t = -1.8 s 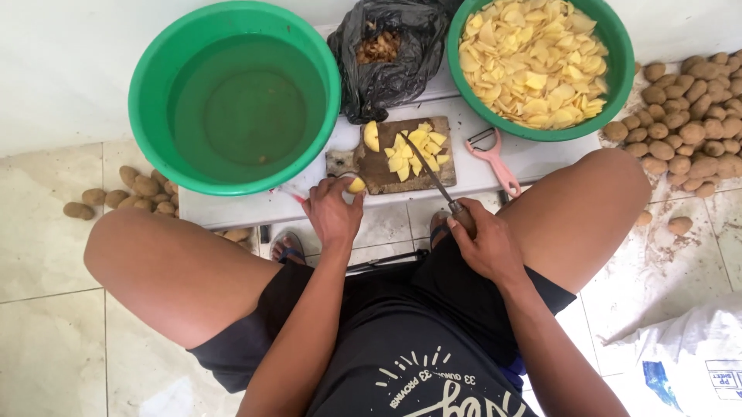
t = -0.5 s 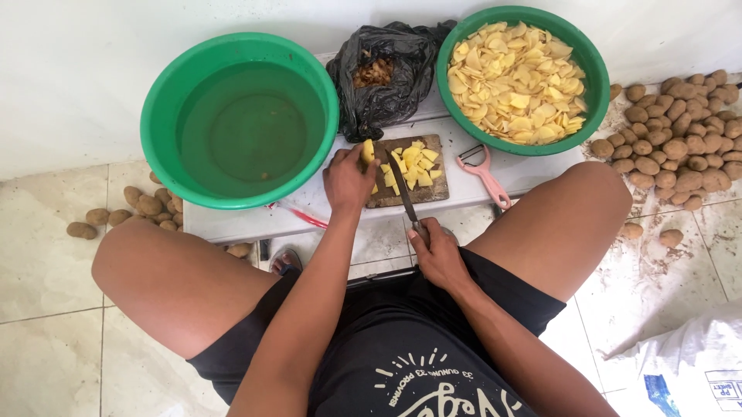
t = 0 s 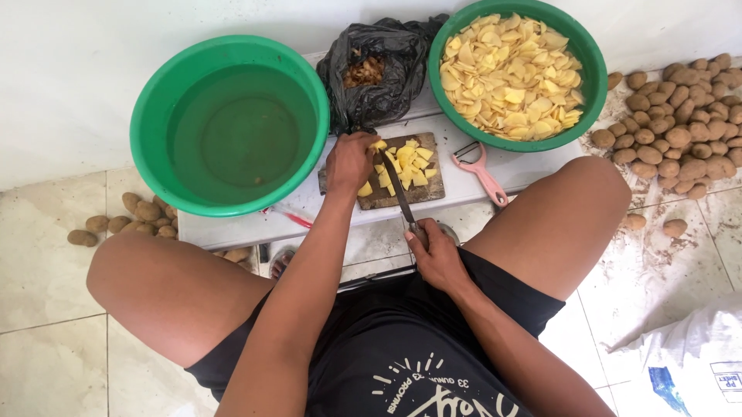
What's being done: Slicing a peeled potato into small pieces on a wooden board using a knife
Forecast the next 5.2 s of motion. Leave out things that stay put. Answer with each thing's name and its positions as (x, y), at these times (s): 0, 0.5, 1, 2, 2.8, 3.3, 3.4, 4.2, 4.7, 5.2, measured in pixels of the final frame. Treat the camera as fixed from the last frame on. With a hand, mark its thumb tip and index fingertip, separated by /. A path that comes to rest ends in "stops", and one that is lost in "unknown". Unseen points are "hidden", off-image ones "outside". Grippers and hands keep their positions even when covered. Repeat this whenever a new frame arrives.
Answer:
kitchen knife with dark blade: (401, 197) (402, 196) (383, 199) (389, 204) (386, 199) (387, 198) (389, 194) (386, 200) stops
left hand: (371, 151)/(379, 141) (363, 156)/(365, 145) (366, 190)/(365, 175) (366, 188)/(363, 178) (371, 185)/(368, 175) (370, 184)/(368, 176) (370, 187)/(368, 177) (370, 182)/(367, 173) stops
right hand: (409, 233)/(412, 231) (410, 232)/(410, 233) (400, 237)/(405, 234) (401, 237)/(406, 231) (400, 235)/(402, 233) stops

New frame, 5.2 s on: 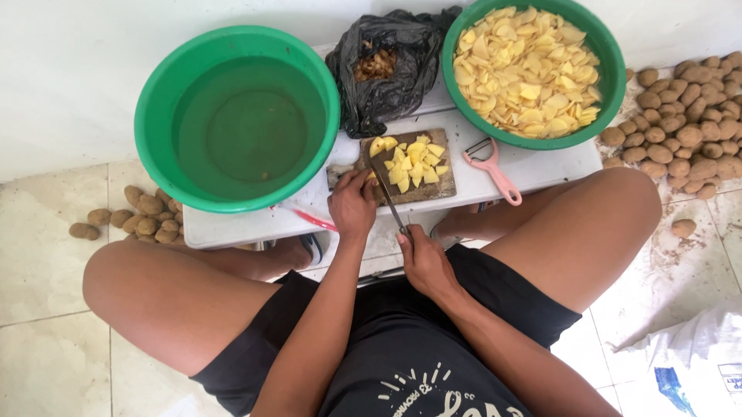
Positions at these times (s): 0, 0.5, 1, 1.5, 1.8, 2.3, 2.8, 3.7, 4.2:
kitchen knife with dark blade: (390, 203) (390, 201) (391, 202) (393, 203) (402, 211) stops
right hand: (402, 235)/(404, 233) (401, 234)/(404, 233) (400, 233)/(404, 230) (406, 232)/(411, 232) (417, 243)/(421, 242) (410, 234)/(411, 232) (403, 235)/(412, 236) (412, 239)/(417, 239) (408, 239)/(415, 239)

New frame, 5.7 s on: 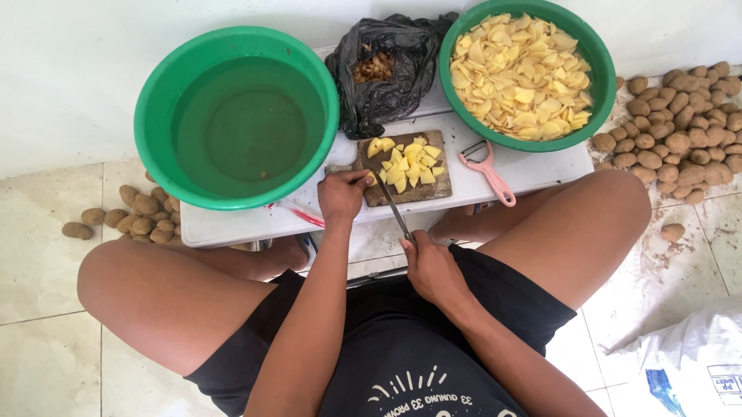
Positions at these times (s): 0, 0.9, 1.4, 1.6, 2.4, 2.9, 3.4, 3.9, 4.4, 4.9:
kitchen knife with dark blade: (394, 208) (393, 212) (390, 211) (388, 208) (403, 220) (393, 212) (391, 210) (389, 210) (400, 222) (392, 212)
right hand: (408, 239)/(412, 239) (404, 240)/(409, 240) (400, 239)/(404, 241) (397, 240)/(404, 240) (414, 255)/(420, 257) (405, 242)/(410, 239) (400, 241)/(407, 241) (397, 239)/(406, 242) (414, 254)/(419, 255) (406, 241)/(410, 239)

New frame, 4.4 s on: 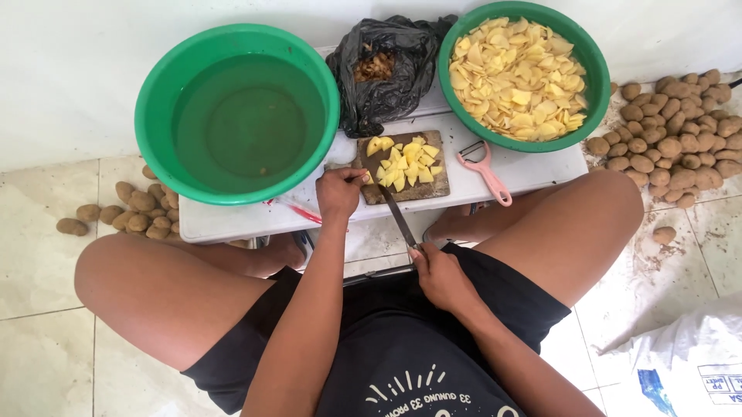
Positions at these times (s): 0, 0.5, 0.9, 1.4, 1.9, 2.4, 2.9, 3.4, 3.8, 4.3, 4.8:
kitchen knife with dark blade: (399, 219) (392, 208) (392, 208) (392, 207) (392, 207) (387, 205) (403, 214) (390, 209) (390, 207) (387, 204) (397, 216)
right hand: (413, 250)/(417, 252) (405, 237)/(409, 236) (406, 238)/(410, 236) (406, 238)/(409, 237) (403, 238)/(408, 238) (399, 237)/(407, 240) (416, 248)/(420, 248) (403, 239)/(406, 237) (401, 237)/(406, 234) (396, 234)/(404, 234) (409, 251)/(417, 249)

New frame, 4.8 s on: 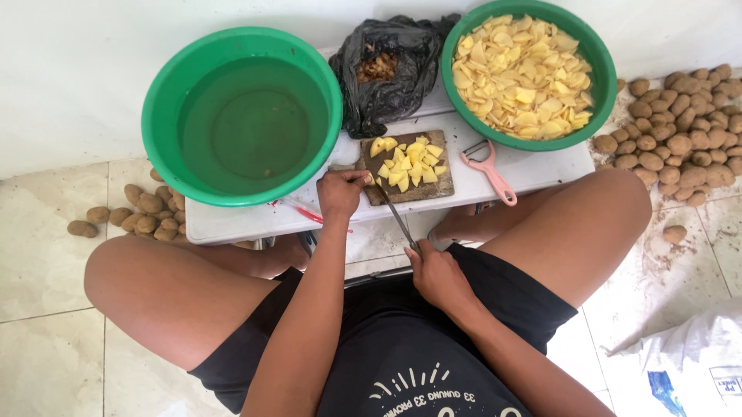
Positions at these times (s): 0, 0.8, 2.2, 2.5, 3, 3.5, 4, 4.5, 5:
right hand: (410, 251)/(418, 250) (408, 239)/(411, 238) (409, 250)/(414, 250) (416, 247)/(422, 245) (402, 240)/(405, 239) (402, 239)/(407, 239) (398, 242)/(406, 247) (408, 248)/(412, 248) (411, 246)/(417, 246)

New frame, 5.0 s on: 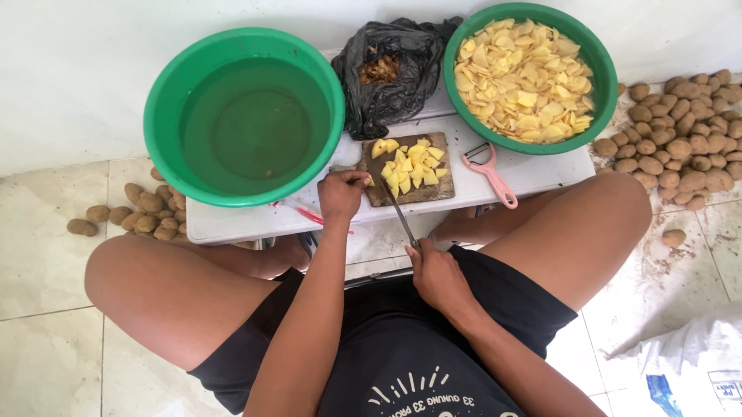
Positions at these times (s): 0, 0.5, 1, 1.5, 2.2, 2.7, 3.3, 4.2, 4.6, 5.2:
kitchen knife with dark blade: (400, 214) (389, 210) (390, 210) (391, 210) (386, 206) (387, 208) (396, 217) (389, 210) (384, 208) (399, 224)
right hand: (412, 248)/(418, 248) (403, 243)/(408, 241) (402, 243)/(408, 239) (403, 243)/(409, 238) (396, 239)/(403, 237) (395, 239)/(403, 240) (411, 252)/(416, 253) (403, 242)/(409, 239) (391, 236)/(401, 238) (411, 255)/(419, 258)

